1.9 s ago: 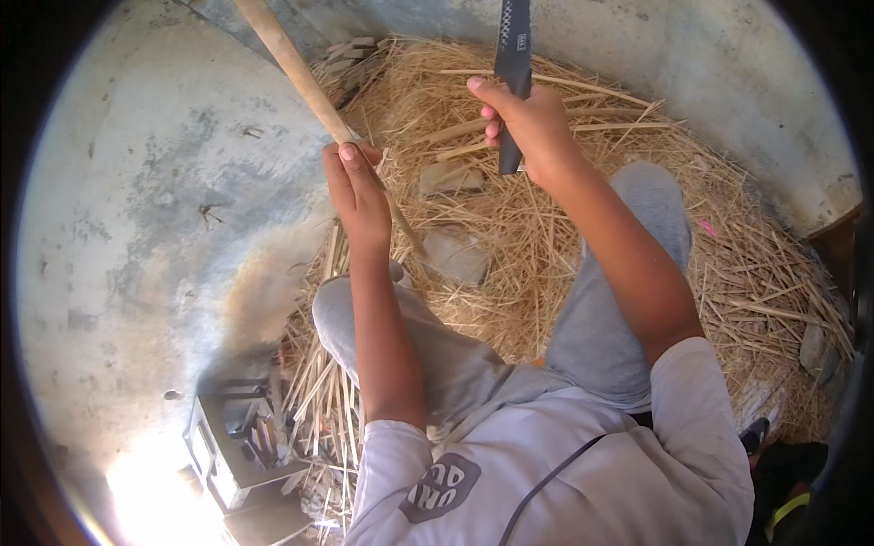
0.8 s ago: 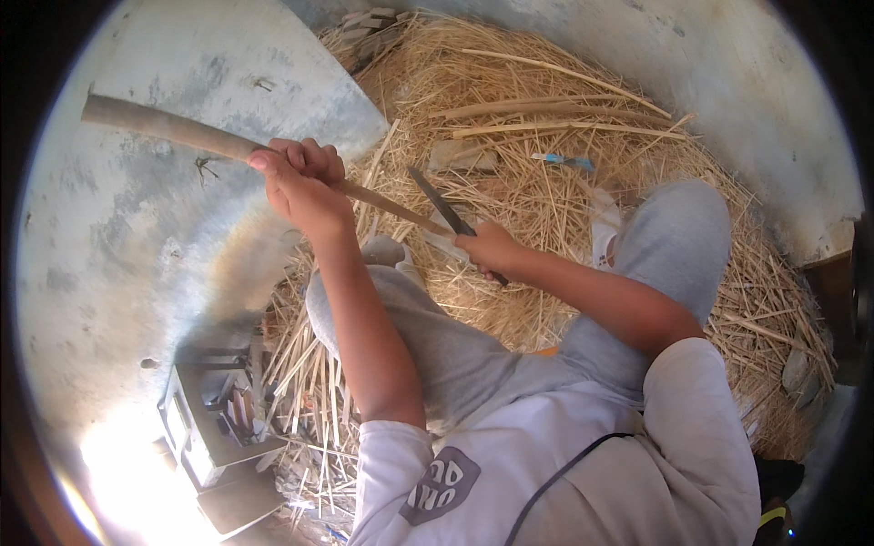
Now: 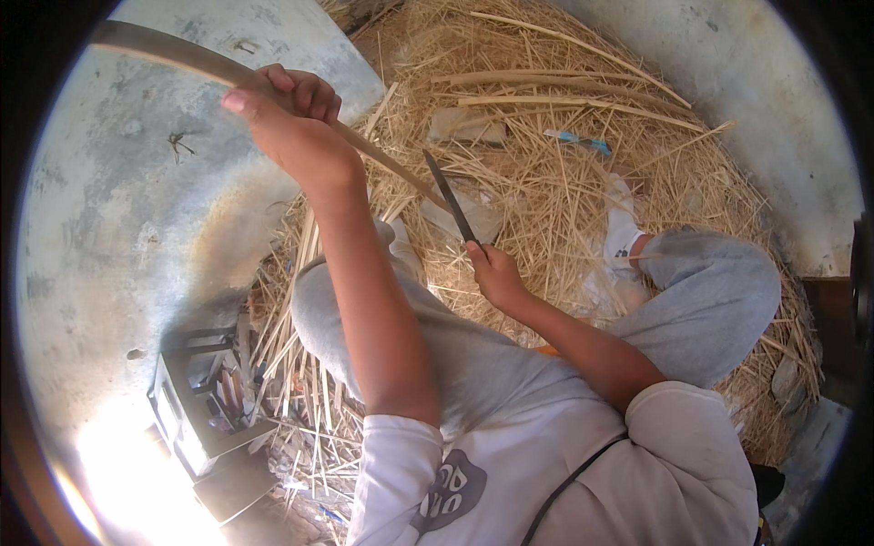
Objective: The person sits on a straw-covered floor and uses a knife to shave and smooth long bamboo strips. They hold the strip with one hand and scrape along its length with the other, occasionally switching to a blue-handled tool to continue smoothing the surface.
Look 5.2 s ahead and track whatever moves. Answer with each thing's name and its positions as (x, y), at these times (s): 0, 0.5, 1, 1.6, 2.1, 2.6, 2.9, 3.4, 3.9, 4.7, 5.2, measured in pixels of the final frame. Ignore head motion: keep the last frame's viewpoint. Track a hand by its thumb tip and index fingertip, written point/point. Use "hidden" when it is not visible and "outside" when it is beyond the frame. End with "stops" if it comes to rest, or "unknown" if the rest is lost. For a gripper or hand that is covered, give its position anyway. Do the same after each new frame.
long bamboo strip: (341, 132) (382, 148) (352, 166) (359, 164) (359, 176) (360, 178) (348, 185) (336, 190) (329, 191) (320, 203) (330, 189)
large black knife: (460, 221) (463, 152) (449, 194) (497, 182) (454, 222) (462, 236) (496, 168) (475, 185) (494, 179) (513, 162) (448, 241)
left hand: (220, 95)/(285, 89) (276, 63)/(319, 84) (239, 120)/(291, 127) (255, 106)/(310, 126) (224, 138)/(284, 151) (231, 145)/(295, 157) (218, 161)/(279, 166) (204, 174)/(270, 178) (200, 174)/(262, 179) (198, 196)/(257, 199) (206, 164)/(268, 173)
right hand: (470, 244)/(475, 271) (472, 196)/(472, 224) (462, 210)/(467, 241) (498, 223)/(482, 251) (472, 225)/(475, 262) (463, 252)/(477, 279) (497, 213)/(482, 240) (476, 236)/(467, 267) (478, 226)/(472, 263) (505, 214)/(488, 249) (457, 245)/(464, 277)

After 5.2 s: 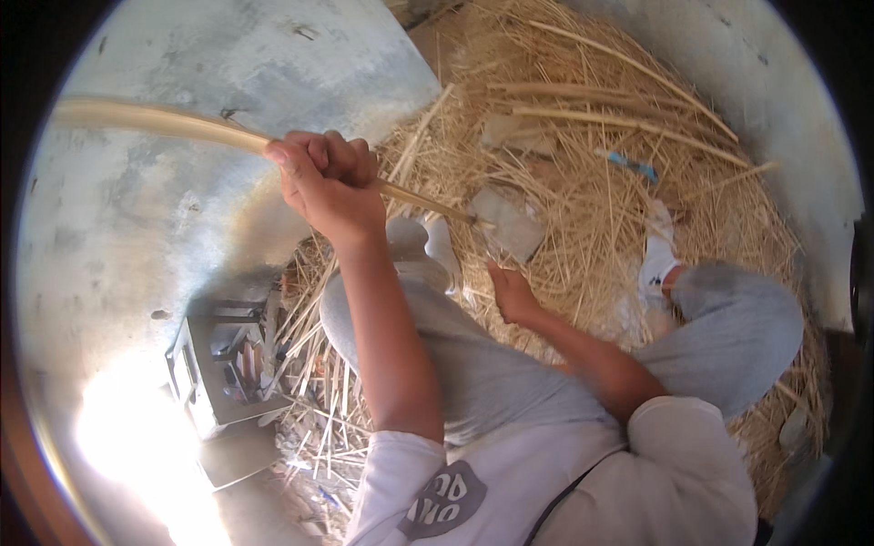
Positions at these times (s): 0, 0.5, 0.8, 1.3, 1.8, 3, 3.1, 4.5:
long bamboo strip: (381, 187) (379, 181) (391, 180) (375, 182) (349, 170) (390, 175) (383, 171) (342, 197)
large black knife: (486, 248) (489, 230) (502, 253) (516, 257) (490, 237) (488, 236) (487, 234) (489, 241)
left hand: (261, 149)/(321, 164) (253, 142)/(310, 159) (263, 152)/(320, 167) (253, 162)/(308, 177) (247, 159)/(293, 147) (268, 143)/(322, 151) (266, 142)/(319, 150) (223, 192)/(276, 197)
right hand: (495, 254)/(498, 286) (498, 248)/(502, 278) (504, 263)/(511, 291) (531, 256)/(527, 284) (494, 247)/(500, 281) (497, 226)/(498, 237) (491, 229)/(497, 240) (491, 247)/(502, 277)

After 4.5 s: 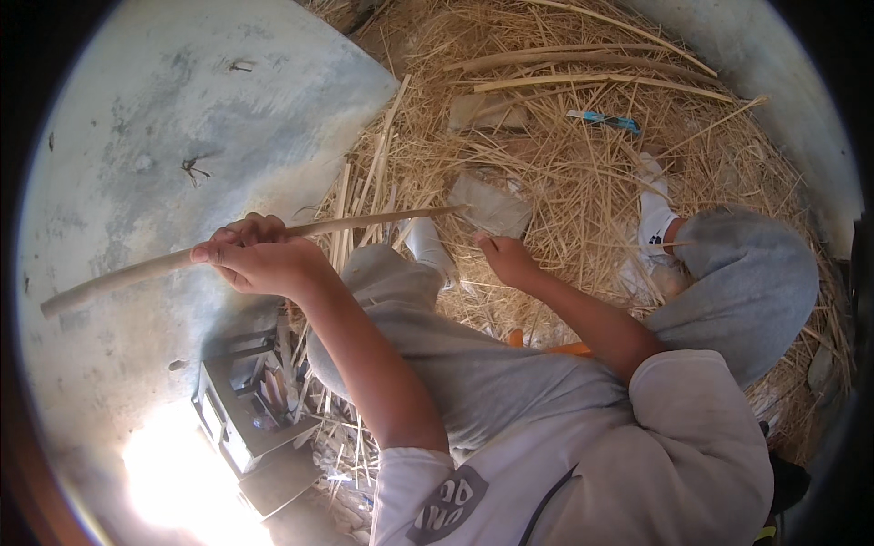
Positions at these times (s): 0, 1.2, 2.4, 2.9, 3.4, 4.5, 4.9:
long bamboo strip: (300, 231) (305, 247) (343, 226) (333, 217) (320, 227) (247, 240) (250, 224)
large black knife: (478, 229) (460, 237) (472, 236) (491, 199) (444, 217) (458, 114) (457, 229)
left hand: (185, 258)/(237, 247) (199, 290)/(250, 270) (235, 259)/(289, 231) (229, 242)/(289, 222) (211, 255)/(268, 235) (198, 269)/(266, 244) (187, 268)/(266, 228)
right hand: (481, 235)/(497, 263) (481, 232)/(481, 255) (488, 223)/(489, 243) (506, 202)/(508, 219) (471, 224)/(482, 225) (486, 174)/(493, 176) (472, 246)/(483, 241)

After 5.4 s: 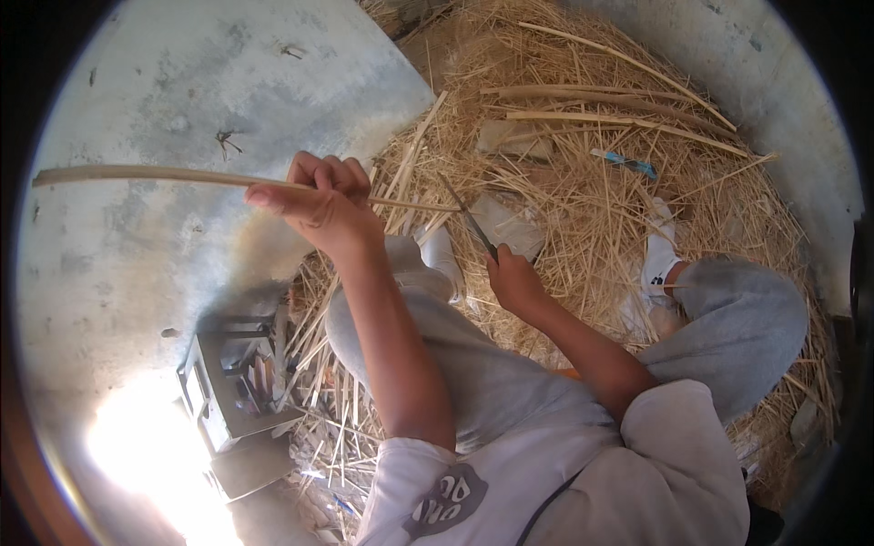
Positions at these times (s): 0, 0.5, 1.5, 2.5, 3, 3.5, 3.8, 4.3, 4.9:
long bamboo strip: (289, 186) (295, 210) (329, 237) (363, 228) (408, 219) (477, 133) (633, 70) (572, 63) (602, 80)
large black knife: (482, 238) (479, 227) (565, 195) (586, 228) stops
blue utility knife: (625, 162) (625, 162) (625, 162) (644, 101) (633, 159) (564, 157) hidden (693, 192) (700, 71)
left hand: (245, 207)/(320, 193) (230, 235)/(314, 213) (202, 276)/(274, 258) (221, 211)/(285, 226) (244, 165)/(328, 187) (376, 111)/(386, 78) (629, 198)/(608, 182) (571, 155)/(590, 185) (598, 180)/(607, 222)
right hand: (487, 255)/(500, 256) (481, 236)/(493, 238) (571, 219)/(580, 225) (645, 100)/(648, 85) (579, 132)/(586, 123) (501, 162)/(510, 169) (639, 5)/(619, 13) (586, 113)/(604, 114) (618, 51)/(615, 49)

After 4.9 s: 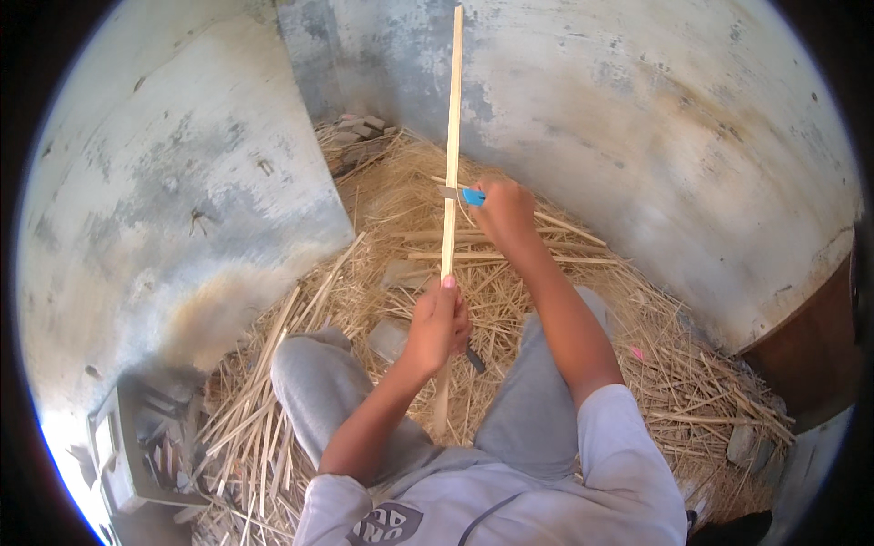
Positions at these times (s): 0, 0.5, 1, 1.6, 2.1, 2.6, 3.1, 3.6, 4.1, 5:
long bamboo strip: (451, 216) (476, 302) (412, 295) (419, 237) (457, 340) (396, 247) (420, 232) (417, 331) (428, 378) (423, 216)
blue utility knife: (477, 198) (561, 159) (514, 182) (444, 222) (430, 250) (414, 282) (455, 205) (522, 166) (599, 171) (446, 220)
left hand: (446, 274)/(455, 301) (411, 431)/(411, 456) (385, 424)/(389, 443) (425, 311)/(422, 332) (383, 484)/(375, 477) (395, 326)/(390, 335) (416, 334)/(404, 342) (368, 482)/(358, 481) (363, 503)/(356, 504) (418, 280)/(426, 308)
right hand: (478, 198)/(477, 196) (560, 175)/(561, 181) (510, 190)/(513, 198) (460, 213)/(463, 214) (557, 180)/(559, 190) (422, 268)/(428, 269) (468, 193)/(474, 204) (533, 173)/(533, 178) (584, 173)/(587, 186) (445, 215)/(449, 213)

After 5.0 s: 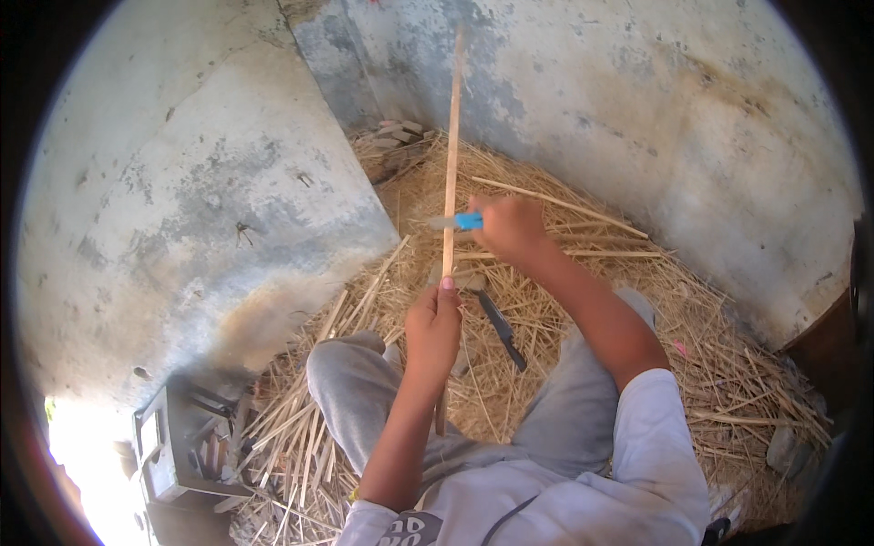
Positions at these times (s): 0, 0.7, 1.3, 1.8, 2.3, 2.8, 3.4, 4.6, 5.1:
long bamboo strip: (449, 218) (468, 210) (519, 266) (521, 331) (475, 259) (458, 247) (498, 271) (451, 253) (468, 257)
blue utility knife: (472, 221) (492, 204) (595, 125) (584, 136) (571, 150) (480, 215) (549, 149) (488, 201) (501, 188)
left hand: (447, 279)/(457, 307) (457, 287)/(458, 316) (480, 389)/(466, 409) (408, 474)/(407, 471) (452, 372)/(451, 390) (450, 341)/(449, 368) (463, 408)/(455, 420) (451, 367)/(447, 384) (467, 376)/(457, 391)
right hand: (475, 216)/(479, 214) (488, 183)/(496, 192) (593, 134)/(596, 136) (637, 157)/(637, 167) (560, 158)/(561, 170) (493, 212)/(496, 210) (562, 158)/(564, 159) (489, 208)/(491, 202) (514, 189)/(513, 189)

